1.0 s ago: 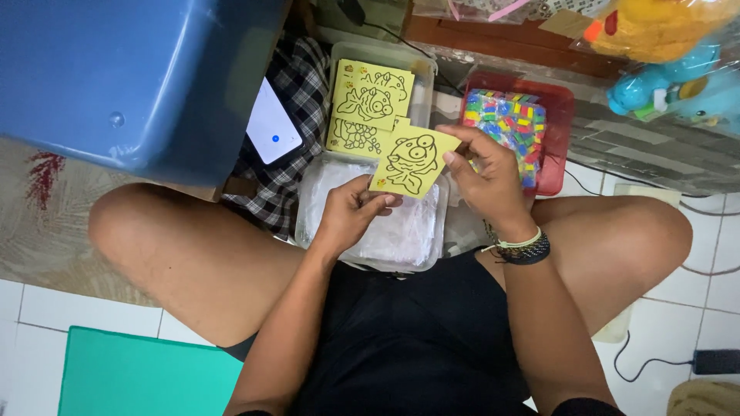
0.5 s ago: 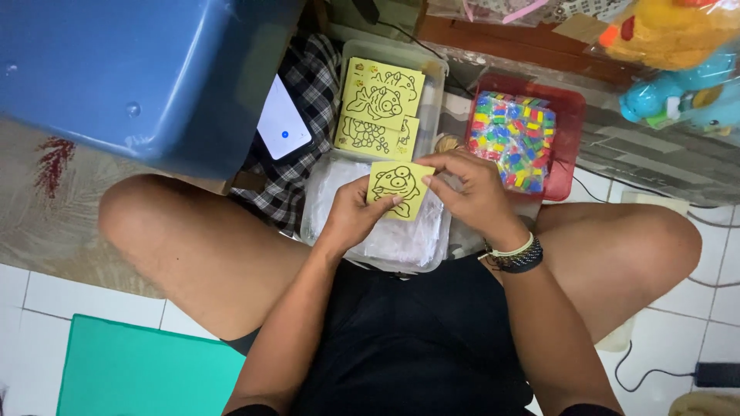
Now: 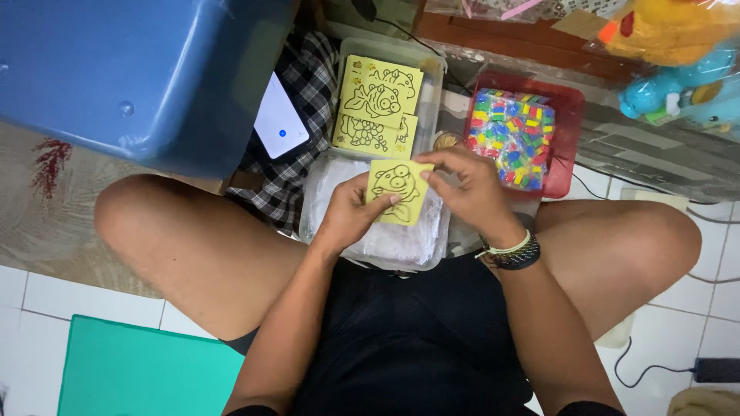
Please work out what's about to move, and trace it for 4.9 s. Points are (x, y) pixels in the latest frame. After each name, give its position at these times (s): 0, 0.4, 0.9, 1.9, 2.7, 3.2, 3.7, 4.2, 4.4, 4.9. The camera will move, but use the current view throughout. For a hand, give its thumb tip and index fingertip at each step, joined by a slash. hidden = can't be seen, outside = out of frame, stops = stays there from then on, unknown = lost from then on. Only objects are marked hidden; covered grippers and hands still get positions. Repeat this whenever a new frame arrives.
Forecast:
yellow fish picture card: (397, 191) (389, 206) (387, 205) (385, 201) (383, 197) (378, 197) (384, 199) (399, 204) stops
clear plastic sleeve: (398, 187) (392, 193) (393, 187) (389, 179) (388, 175) (383, 176) (390, 179) (407, 188) stops
small multicolored packet: hidden hidden hidden hidden (524, 128) (494, 132) (502, 125) (435, 170) (428, 175) (414, 182)
left hand: (398, 201)/(392, 196) (396, 199)/(394, 190) (393, 200)/(390, 195) (383, 193)/(382, 187) (381, 191)/(380, 183) (377, 191)/(375, 183) (383, 195)/(384, 187) (395, 202)/(398, 192) stops
right hand: (425, 176)/(417, 162) (415, 192)/(408, 185) (410, 188)/(407, 183) (507, 166)/(523, 151) (545, 118)/(543, 122) (511, 139)/(502, 120) (506, 134)/(517, 131) (439, 173)/(446, 163) (433, 177)/(438, 164) (432, 182)/(431, 164)

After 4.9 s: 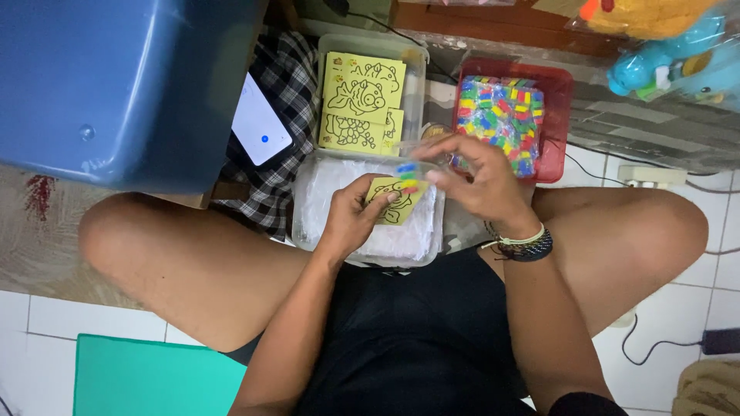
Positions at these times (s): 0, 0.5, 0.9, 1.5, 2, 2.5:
yellow fish picture card: (394, 200) (391, 192) (376, 181) stops
clear plastic sleeve: (401, 183) (397, 174) (381, 163) stops
small multicolored packet: (408, 177) (395, 197) (383, 190) stops
left hand: (391, 198)/(394, 185) (388, 191)/(389, 174) (374, 178)/(373, 168) stops
right hand: (427, 177)/(426, 158) (424, 155)/(424, 156) (431, 162)/(434, 148) (436, 152)/(436, 151) (438, 146)/(448, 149) (462, 134)/(463, 132)

